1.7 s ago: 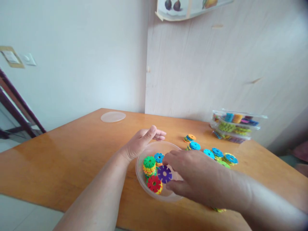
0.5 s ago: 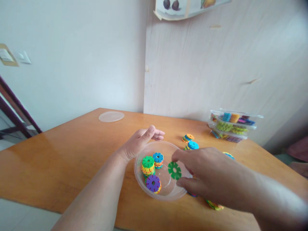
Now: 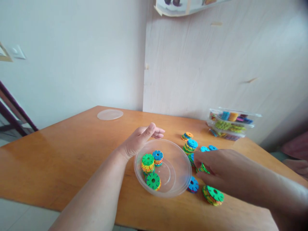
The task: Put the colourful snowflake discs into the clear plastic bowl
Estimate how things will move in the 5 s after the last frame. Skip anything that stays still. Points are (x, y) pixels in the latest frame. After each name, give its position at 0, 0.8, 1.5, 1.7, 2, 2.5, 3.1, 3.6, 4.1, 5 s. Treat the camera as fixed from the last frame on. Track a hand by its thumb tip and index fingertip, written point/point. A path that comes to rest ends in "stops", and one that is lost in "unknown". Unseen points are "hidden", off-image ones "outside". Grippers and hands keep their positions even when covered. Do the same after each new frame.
blue snowflake disc: (193, 184) (176, 169) (154, 181) (154, 181) (154, 181) hidden hidden hidden hidden hidden
red snowflake disc: hidden hidden (193, 185) (193, 183) (187, 160) (154, 181) (154, 181) (154, 181) hidden hidden
green snowflake disc: hidden hidden hidden hidden (192, 185) (192, 185) (193, 184) (165, 173) (153, 181) (153, 181)
right hand: (200, 171)/(202, 174) (186, 173)/(184, 168) (201, 183)/(195, 180) (203, 185)/(195, 183) (193, 167)/(197, 167) (191, 168)/(193, 170) (202, 187)/(195, 184) (173, 180)/(173, 170) (201, 176)/(203, 177) unknown

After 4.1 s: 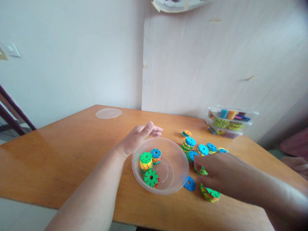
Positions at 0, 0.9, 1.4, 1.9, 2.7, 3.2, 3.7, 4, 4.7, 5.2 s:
blue snowflake disc: (190, 184) hidden hidden hidden (193, 181) (171, 169) (162, 177) (164, 178) (165, 173) (153, 179)

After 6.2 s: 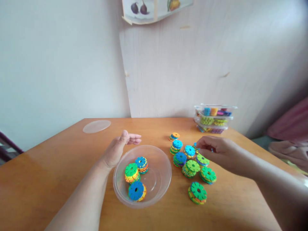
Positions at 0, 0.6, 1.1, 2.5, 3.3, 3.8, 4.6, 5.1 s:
lime green snowflake disc: (193, 166) (193, 163) (145, 159) (143, 162) stops
orange snowflake disc: (176, 135) (176, 135) (176, 135) (163, 139) (153, 174) (153, 174) hidden hidden
yellow snowflake disc: hidden hidden hidden hidden (173, 135) (176, 133) (154, 174) (154, 174)
left hand: (125, 132)/(140, 139) (126, 131)/(141, 139) (128, 132)/(143, 140) (141, 145)/(144, 146) (141, 144)/(145, 144) (142, 144)/(144, 147) stops
right hand: (198, 152)/(199, 154) (195, 169)/(191, 160) (148, 165)/(148, 159) (165, 144)/(161, 138) (175, 136)/(174, 130) (175, 138)/(176, 134) (175, 136)/(175, 132) (172, 135)/(178, 136)

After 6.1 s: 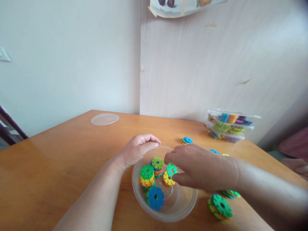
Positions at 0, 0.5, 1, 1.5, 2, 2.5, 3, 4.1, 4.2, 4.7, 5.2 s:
green snowflake disc: (172, 170) (168, 171) (167, 174) (167, 174) (167, 174) (167, 174) (167, 174) (167, 174) (167, 174) (167, 174) hidden
blue snowflake disc: (198, 163) (198, 163) (198, 163) (197, 162) (173, 168) (173, 186) (173, 186) (171, 189) (172, 187) (171, 185) (169, 177)
light blue snowflake disc: (193, 148) (193, 148) (193, 148) (193, 148) (193, 148) (193, 148) (193, 147) (157, 166) stops
left hand: (159, 144)/(160, 146) (159, 144)/(161, 146) (159, 141)/(161, 146) (160, 137)/(160, 145) (160, 138)/(161, 145) (161, 138)/(161, 146) (161, 139)/(161, 146) (161, 140)/(162, 147) (162, 140)/(162, 147) (163, 142)/(163, 148) (164, 143)/(163, 149)
right hand: (175, 175)/(172, 171) (172, 189)/(170, 195) (200, 155)/(198, 155) (204, 169)/(195, 158) (178, 176)/(172, 164) (201, 152)/(197, 146) (194, 151)/(193, 145) (178, 186)/(186, 191) (177, 185)/(186, 188) (168, 192)/(182, 187) (171, 181)/(177, 174)

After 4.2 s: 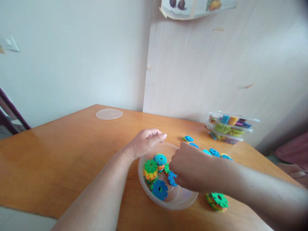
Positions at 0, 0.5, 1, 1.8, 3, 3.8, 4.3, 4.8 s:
blue snowflake disc: (173, 178) (172, 176) (170, 169) (170, 168) (170, 168) hidden hidden hidden
blue snowflake disc: (189, 139) (189, 139) (189, 139) (189, 139) (182, 150) (173, 166) stops
right hand: (178, 176)/(186, 180) (169, 183)/(182, 179) (172, 173)/(178, 168) (195, 136)/(192, 137) (185, 154)/(179, 148) (188, 138)/(187, 134) stops

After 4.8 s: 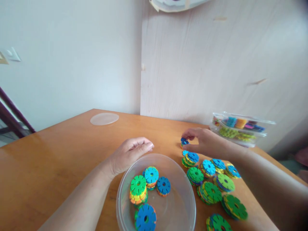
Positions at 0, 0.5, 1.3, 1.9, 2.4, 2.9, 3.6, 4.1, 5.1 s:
blue snowflake disc: (184, 141) (163, 185) (163, 185) hidden hidden hidden hidden hidden hidden
blue snowflake disc: hidden hidden (187, 142) (163, 185) (163, 185) (163, 185) hidden hidden hidden
yellow snowflake disc: hidden hidden (184, 145) (185, 144) (186, 144) (180, 150) (165, 185) (165, 185) hidden
green snowflake disc: hidden hidden hidden hidden hidden (186, 146) (186, 146) (186, 145) (163, 182)
right hand: (184, 147)/(183, 142) (177, 165)/(171, 155) (188, 147)/(187, 141) (178, 167)/(171, 156) (186, 147)/(185, 142) (182, 157)/(177, 147) (190, 144)/(188, 139) (187, 148)/(186, 143) (187, 144)/(188, 140)

